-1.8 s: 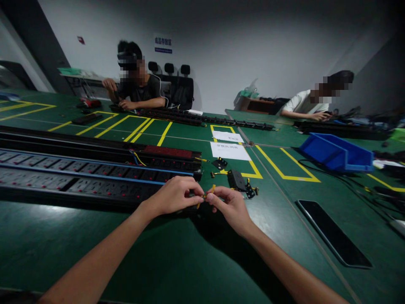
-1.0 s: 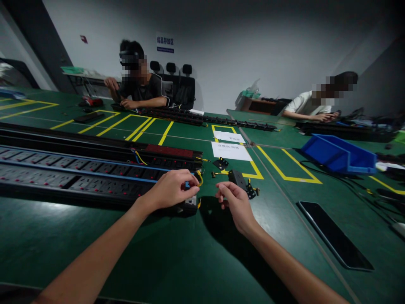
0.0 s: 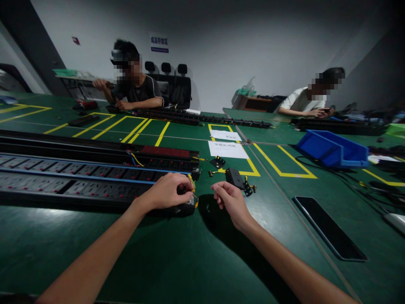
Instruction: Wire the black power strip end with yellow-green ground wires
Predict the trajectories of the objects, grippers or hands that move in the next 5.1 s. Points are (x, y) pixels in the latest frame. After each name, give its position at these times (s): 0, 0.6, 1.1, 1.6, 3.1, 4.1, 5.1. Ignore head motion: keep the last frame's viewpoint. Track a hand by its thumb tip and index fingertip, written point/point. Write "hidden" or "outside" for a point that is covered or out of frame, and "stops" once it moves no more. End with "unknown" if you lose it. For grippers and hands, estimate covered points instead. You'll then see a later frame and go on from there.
yellow-green ground wire: (192, 184) (192, 187) (193, 187) (193, 186) (196, 199) stops
left hand: (190, 194)/(191, 194) (192, 197)/(192, 197) (194, 198)/(194, 197) (194, 197)/(193, 197) (195, 195)/(195, 197) (180, 174)/(182, 176) (181, 175)/(182, 176)
right hand: (212, 185)/(212, 190) (211, 186)/(212, 191) (210, 187)/(211, 192) (210, 188)/(210, 192) (208, 192)/(207, 197) (186, 223)/(178, 213) (188, 225)/(183, 217)

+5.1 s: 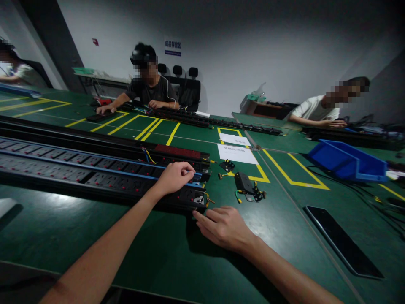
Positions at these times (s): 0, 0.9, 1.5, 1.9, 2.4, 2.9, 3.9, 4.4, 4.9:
right hand: (198, 223)/(193, 215) (205, 222)/(198, 214) (208, 219)/(202, 214) (207, 220)/(202, 216) (201, 230)/(190, 215) (207, 221)/(194, 210) (211, 220)/(202, 213) (215, 223)/(206, 221) (211, 221)/(203, 218)

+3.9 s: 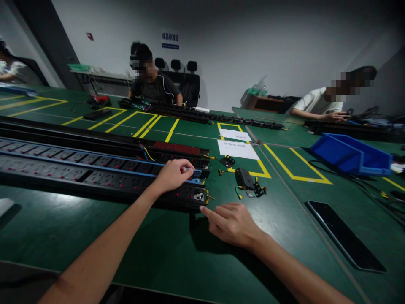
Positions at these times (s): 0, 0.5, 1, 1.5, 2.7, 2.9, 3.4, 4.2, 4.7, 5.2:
right hand: (211, 217)/(202, 210) (215, 220)/(206, 218) (211, 218)/(203, 215) (213, 217)/(207, 219) (202, 222)/(188, 209) (203, 222)/(189, 209) (203, 221)/(188, 209) (226, 187)/(225, 187) (208, 192)/(211, 201) (208, 196)/(210, 206)

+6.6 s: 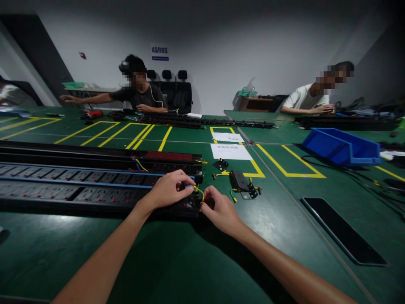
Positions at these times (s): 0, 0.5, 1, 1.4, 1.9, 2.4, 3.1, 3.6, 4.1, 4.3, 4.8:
left hand: (193, 188)/(194, 187) (192, 192)/(191, 192) (194, 195)/(193, 196) (194, 196)/(193, 197) (194, 195)/(192, 197) (195, 197)/(194, 196) stops

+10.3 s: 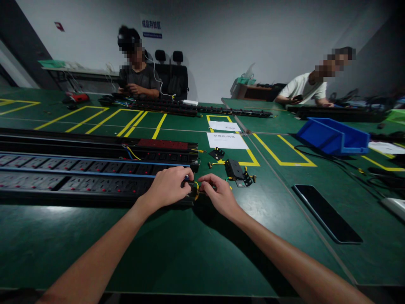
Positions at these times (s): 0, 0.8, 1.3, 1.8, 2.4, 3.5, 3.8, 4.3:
right hand: (203, 183)/(198, 182) (201, 189)/(203, 197) (201, 194)/(203, 198) (202, 194)/(205, 198) stops

